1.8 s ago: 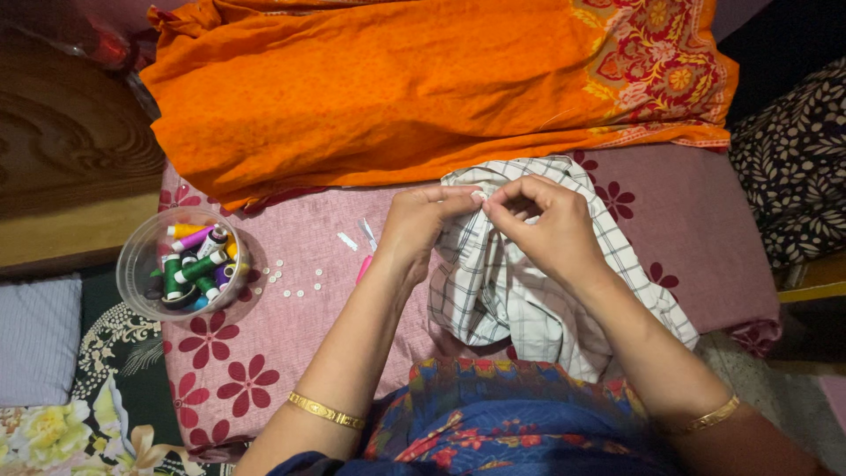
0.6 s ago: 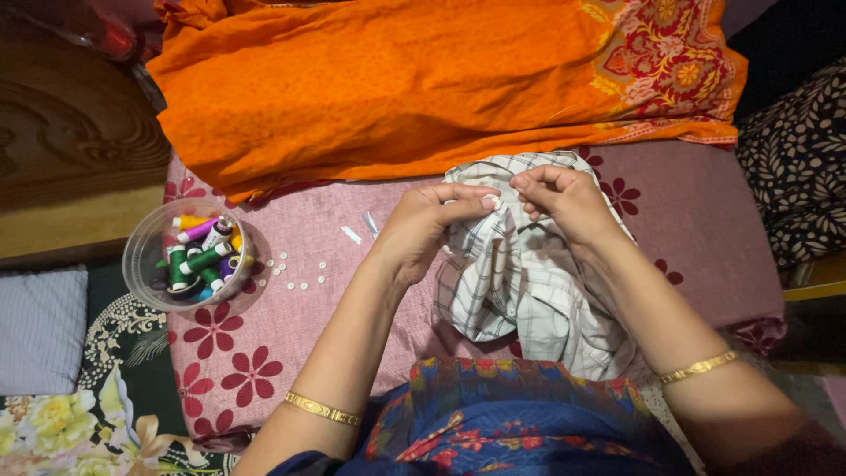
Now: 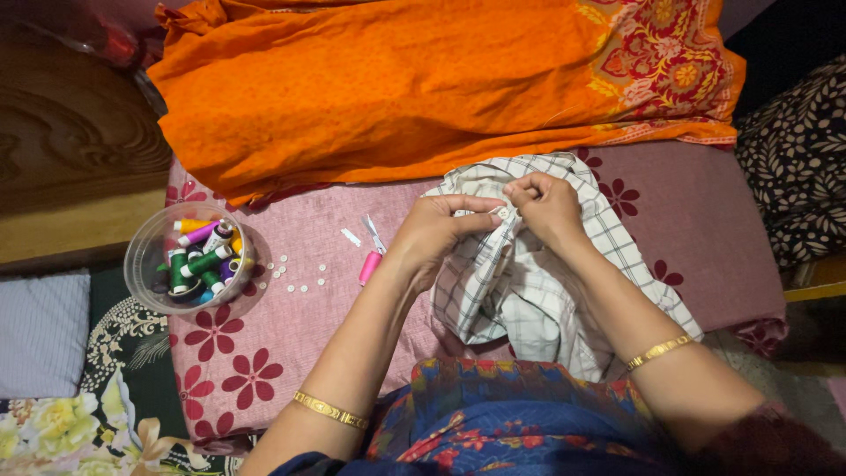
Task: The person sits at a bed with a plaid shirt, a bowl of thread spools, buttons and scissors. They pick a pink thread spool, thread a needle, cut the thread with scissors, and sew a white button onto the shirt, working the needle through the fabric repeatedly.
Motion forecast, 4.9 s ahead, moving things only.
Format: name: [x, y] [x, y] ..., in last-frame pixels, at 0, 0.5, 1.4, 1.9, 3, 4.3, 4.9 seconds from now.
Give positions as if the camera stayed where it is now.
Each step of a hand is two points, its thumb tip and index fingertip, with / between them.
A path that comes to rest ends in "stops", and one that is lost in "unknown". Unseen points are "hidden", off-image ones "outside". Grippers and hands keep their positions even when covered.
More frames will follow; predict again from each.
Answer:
small white button: [504, 213] [479, 223] [488, 283] [483, 247] [516, 200] [518, 201] [510, 197]
threaded sewing needle: [506, 197] [533, 183] [508, 247] [505, 248] [529, 206] [530, 203] [522, 196]
left hand: [498, 223]/[505, 211] [473, 231]/[475, 225] [486, 291]/[485, 285] [479, 253]/[482, 246] [508, 202]/[517, 197] [512, 203]/[522, 199] [502, 199]/[516, 192]
right hand: [508, 189]/[511, 195] [539, 182]/[535, 187] [510, 249]/[530, 253] [510, 246]/[522, 252] [537, 214]/[529, 203] [536, 212]/[528, 206] [532, 208]/[528, 196]

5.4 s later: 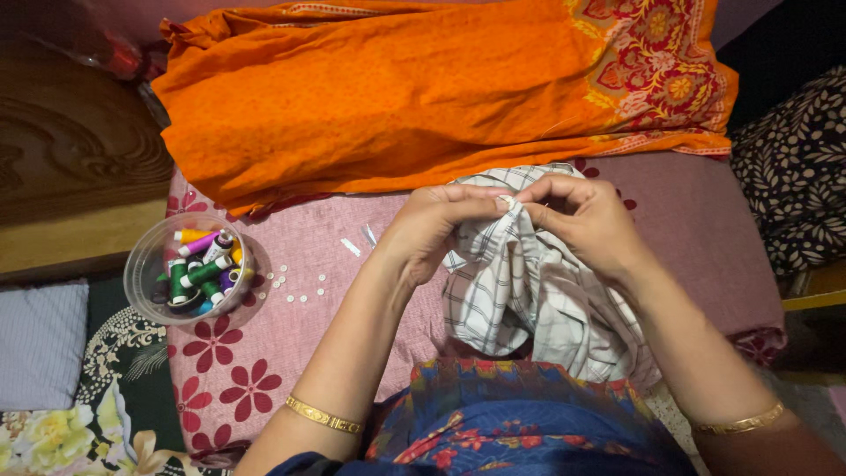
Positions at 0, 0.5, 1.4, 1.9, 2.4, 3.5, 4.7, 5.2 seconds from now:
small white button: [508, 202] [492, 200] [479, 198] [474, 197] [481, 202] [474, 198] [480, 212] [483, 221]
threaded sewing needle: [516, 201] [497, 202] [486, 204] [504, 217] [489, 206] [479, 199] [488, 205] [509, 207]
left hand: [498, 208]/[509, 202] [489, 204]/[492, 203] [475, 199]/[479, 195] [469, 199]/[474, 193] [475, 203]/[478, 200] [468, 199]/[475, 194] [476, 217]/[478, 206] [478, 225]/[480, 214]
right hand: [523, 210]/[516, 206] [509, 203]/[511, 199] [491, 215]/[495, 199] [505, 221]/[508, 221] [494, 208]/[497, 202] [480, 213]/[495, 199] [510, 195]/[490, 207] [526, 185]/[508, 209]

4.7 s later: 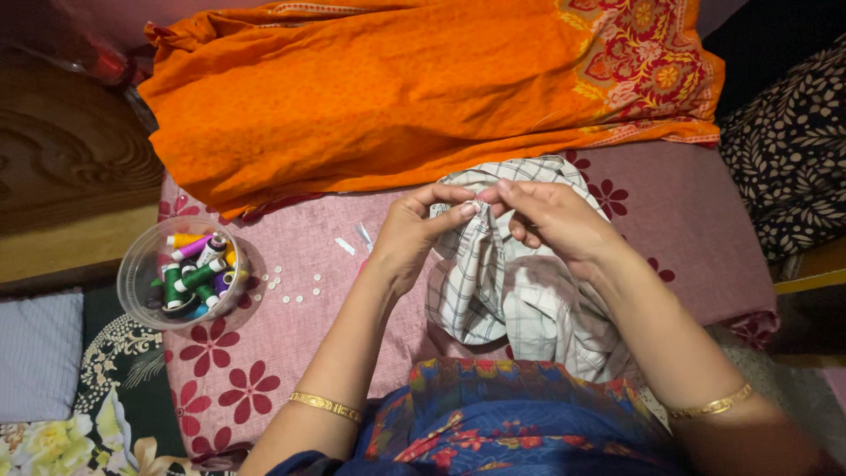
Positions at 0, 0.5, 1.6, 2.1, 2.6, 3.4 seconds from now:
small white button: [473, 206] [477, 216] [470, 203] [461, 200] [435, 200] [463, 199]
threaded sewing needle: [481, 200] [502, 201] [474, 214] [486, 210] [538, 233] [477, 206]
left hand: [470, 212]/[471, 200] [472, 219]/[473, 209] [465, 205]/[468, 198] [455, 202]/[455, 196] [433, 201]/[431, 198] [459, 202]/[463, 192]
right hand: [502, 188]/[483, 202] [518, 178]/[501, 203] [474, 223]/[486, 214] [487, 213]/[487, 218] [550, 234]/[552, 240] [482, 208]/[479, 210]

